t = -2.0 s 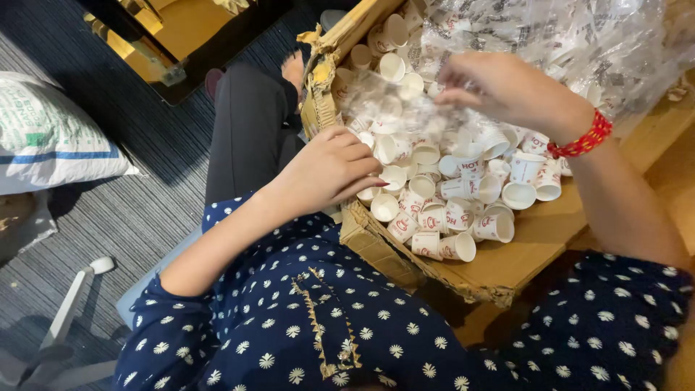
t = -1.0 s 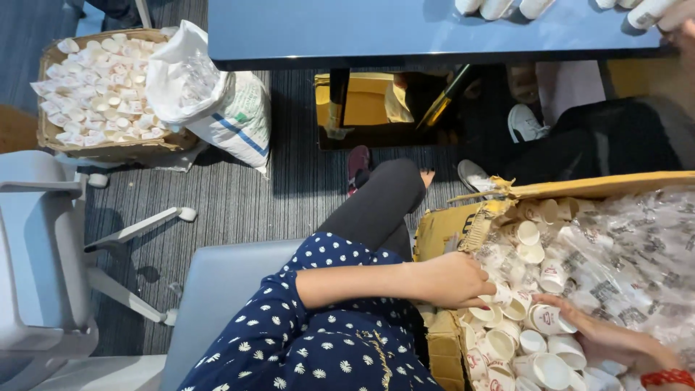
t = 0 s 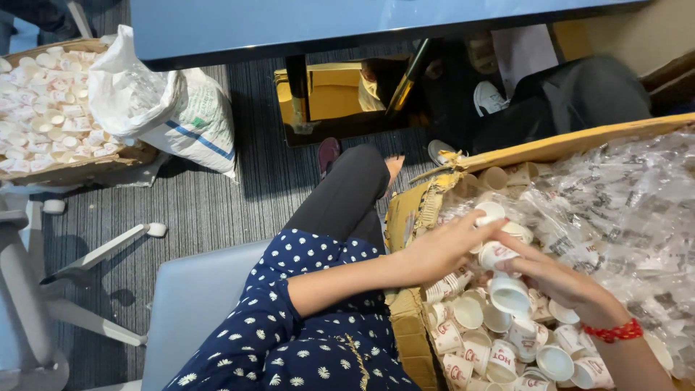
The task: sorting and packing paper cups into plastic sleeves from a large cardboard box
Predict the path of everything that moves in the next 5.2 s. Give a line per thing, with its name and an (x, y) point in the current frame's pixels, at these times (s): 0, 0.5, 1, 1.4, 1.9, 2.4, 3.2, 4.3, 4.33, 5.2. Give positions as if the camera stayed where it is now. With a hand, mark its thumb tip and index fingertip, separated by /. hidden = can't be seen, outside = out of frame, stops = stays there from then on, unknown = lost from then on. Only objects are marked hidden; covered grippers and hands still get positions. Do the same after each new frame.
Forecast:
tall stack of paper cups: (494, 237) (492, 235) (490, 239) (488, 242) (482, 242) (479, 237) (469, 227) (490, 235) (490, 235) (484, 220)
left hand: (466, 259)/(504, 219) (470, 257)/(491, 204) (474, 259)/(486, 223) (476, 260)/(488, 232) (489, 262)/(506, 221) (495, 262)/(489, 212) (481, 239)/(469, 209) (486, 261)/(502, 213) (486, 261)/(502, 214) (480, 246)/(487, 206)
right hand: (502, 263)/(497, 233) (502, 242)/(492, 217) (514, 232)/(491, 217) (490, 248)/(496, 235) (495, 243)/(489, 228) (521, 226)/(505, 226) (466, 290)/(467, 257) (488, 244)/(499, 208) (488, 243)/(499, 208) (488, 225)/(491, 200)

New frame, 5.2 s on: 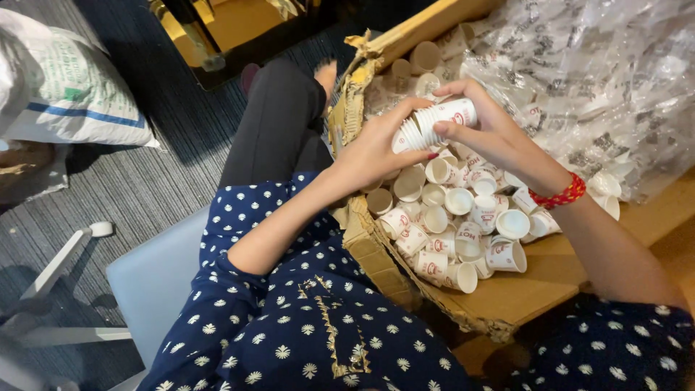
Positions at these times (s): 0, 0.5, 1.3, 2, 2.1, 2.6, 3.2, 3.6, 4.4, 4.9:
tall stack of paper cups: (432, 125) (406, 130) (413, 107) (414, 109) (413, 110) (407, 107) (431, 119) (422, 111) (422, 127) (427, 134)
pair of white paper cups: hidden hidden hidden hidden hidden hidden hidden hidden (491, 79) (464, 144)
left hand: (433, 155)/(431, 107) (432, 146)/(424, 91) (424, 123)/(412, 75) (423, 127)/(415, 77) (424, 127)/(415, 78) (422, 125)/(406, 68) (430, 154)/(430, 76) (422, 145)/(423, 74) (425, 151)/(429, 92) (426, 161)/(450, 96)
right hand: (438, 129)/(435, 99) (465, 93)/(468, 85) (428, 161)/(418, 139) (410, 190)/(395, 170) (410, 186)/(401, 172) (434, 141)/(443, 133) (441, 138)/(433, 121) (435, 127)/(439, 90) (508, 68)/(490, 80) (455, 136)/(460, 143)

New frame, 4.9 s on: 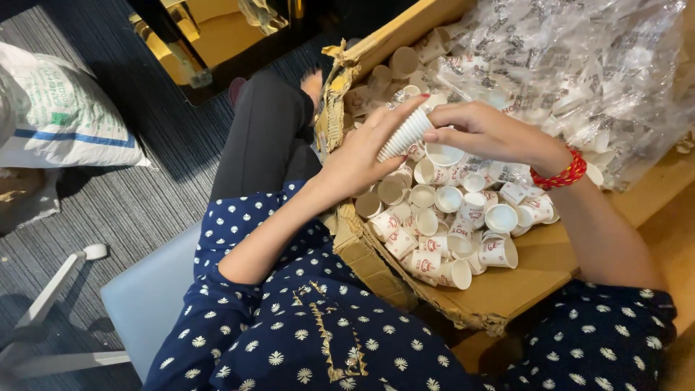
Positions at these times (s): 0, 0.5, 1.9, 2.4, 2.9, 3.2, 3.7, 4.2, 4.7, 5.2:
tall stack of paper cups: (403, 135) (409, 134) (396, 115) (397, 115) (409, 137) (413, 138) (399, 107) (412, 117) (396, 126) (294, 20)
short stack of paper cups: hidden (430, 170) (416, 156) (446, 133) (472, 96) (436, 122) hidden hidden hidden hidden
pair of white paper cups: (441, 141) (437, 114) hidden hidden hidden hidden hidden hidden hidden hidden
left hand: (405, 161)/(421, 96) (407, 165)/(410, 84) (404, 143)/(400, 74) (403, 143)/(400, 76) (400, 165)/(426, 97) (397, 173)/(426, 101) (402, 142)/(396, 73) (403, 158)/(416, 87) (361, 99)/(399, 56) (245, 49)/outside
right hand: (431, 135)/(437, 141) (438, 100)/(422, 100) (424, 141)/(424, 129) (463, 113)/(461, 108) (482, 80)/(491, 69) (441, 106)/(442, 103) (424, 133)/(413, 121) (451, 86)/(446, 87) (443, 89)/(423, 68) (305, 35)/outside

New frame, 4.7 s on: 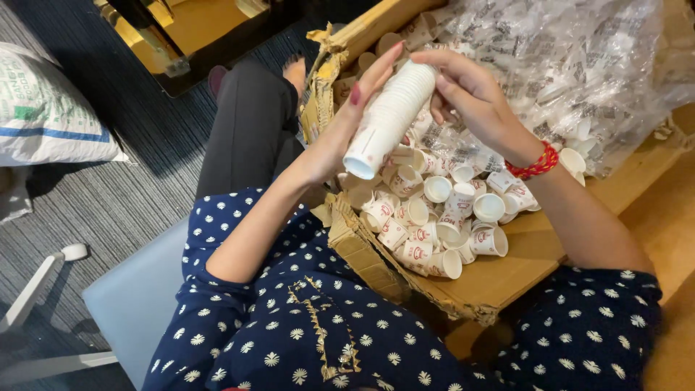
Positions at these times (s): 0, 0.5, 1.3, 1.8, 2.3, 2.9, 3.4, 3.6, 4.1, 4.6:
tall stack of paper cups: (389, 119) (282, 7) outside outside outside outside outside outside outside outside
small bunch of paper cups: hidden hidden hidden (394, 167) (387, 142) (223, 69) outside outside outside outside
left hand: (355, 93)/(393, 47) (231, 39)/outside outside (332, 144)/(309, 93) (397, 161)/(387, 97) (252, 84)/(199, 15) outside outside outside (306, 164)/(308, 151)
right hand: (438, 81)/(417, 60) (295, 23)/outside (255, 31)/(247, 14) (408, 194)/(407, 171) (411, 169)/(396, 149) (272, 85)/(200, 20) outside outside outside (525, 85)/(525, 66)

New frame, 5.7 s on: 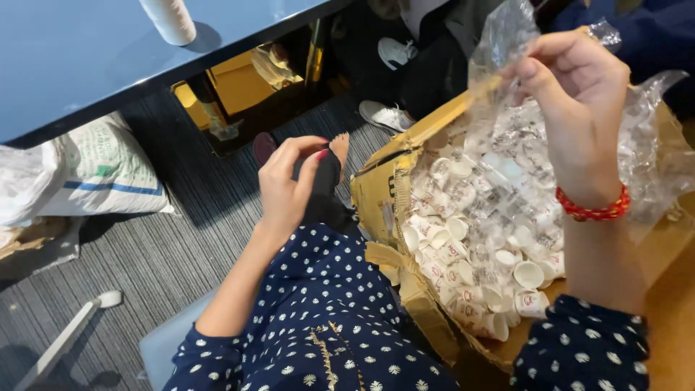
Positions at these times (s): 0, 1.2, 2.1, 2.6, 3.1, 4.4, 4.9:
tall stack of paper cups: (169, 18) (169, 18) (169, 18) (169, 18) (193, 5) (314, 203) (370, 203)
clear plastic sleeve: (502, 54) (227, 147) (228, 69) outside (195, 6) (324, 202) (382, 200)
left hand: (320, 153)/(319, 139) (155, 75)/(157, 80) (187, 59)/(190, 56) outside (168, 26)/(162, 30) (251, 89)/(256, 98) (277, 120)/(277, 129)
right hand: (527, 58)/(522, 58) (175, 80)/(181, 88) outside/(183, 7) unknown

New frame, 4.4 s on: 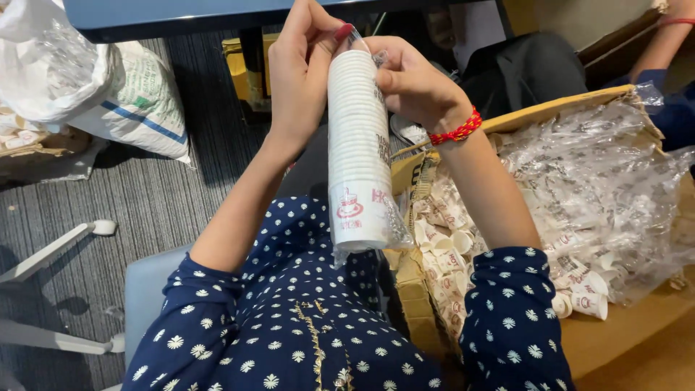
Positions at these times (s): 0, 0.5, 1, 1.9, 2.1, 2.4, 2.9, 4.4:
tall stack of paper cups: (358, 150) (407, 174) (393, 168) (351, 175) (357, 177) (358, 198) (366, 207) outside
clear plastic sleeve: (365, 154) (416, 171) (397, 169) (354, 167) (359, 170) (358, 201) (369, 209) outside
left hand: (334, 25)/(336, 35) (349, 60)/(345, 70) (330, 64)/(330, 70) (351, 89)/(358, 80) (361, 99)/(365, 82) (361, 110)/(370, 106) (334, 106)/(357, 122) outside
right hand: (380, 79)/(346, 67) (364, 79)/(361, 86) (373, 75)/(354, 83) (406, 107)/(416, 91) (408, 111)/(421, 94) (405, 126)/(421, 117) (384, 118)/(395, 114) (326, 140)/(324, 127)

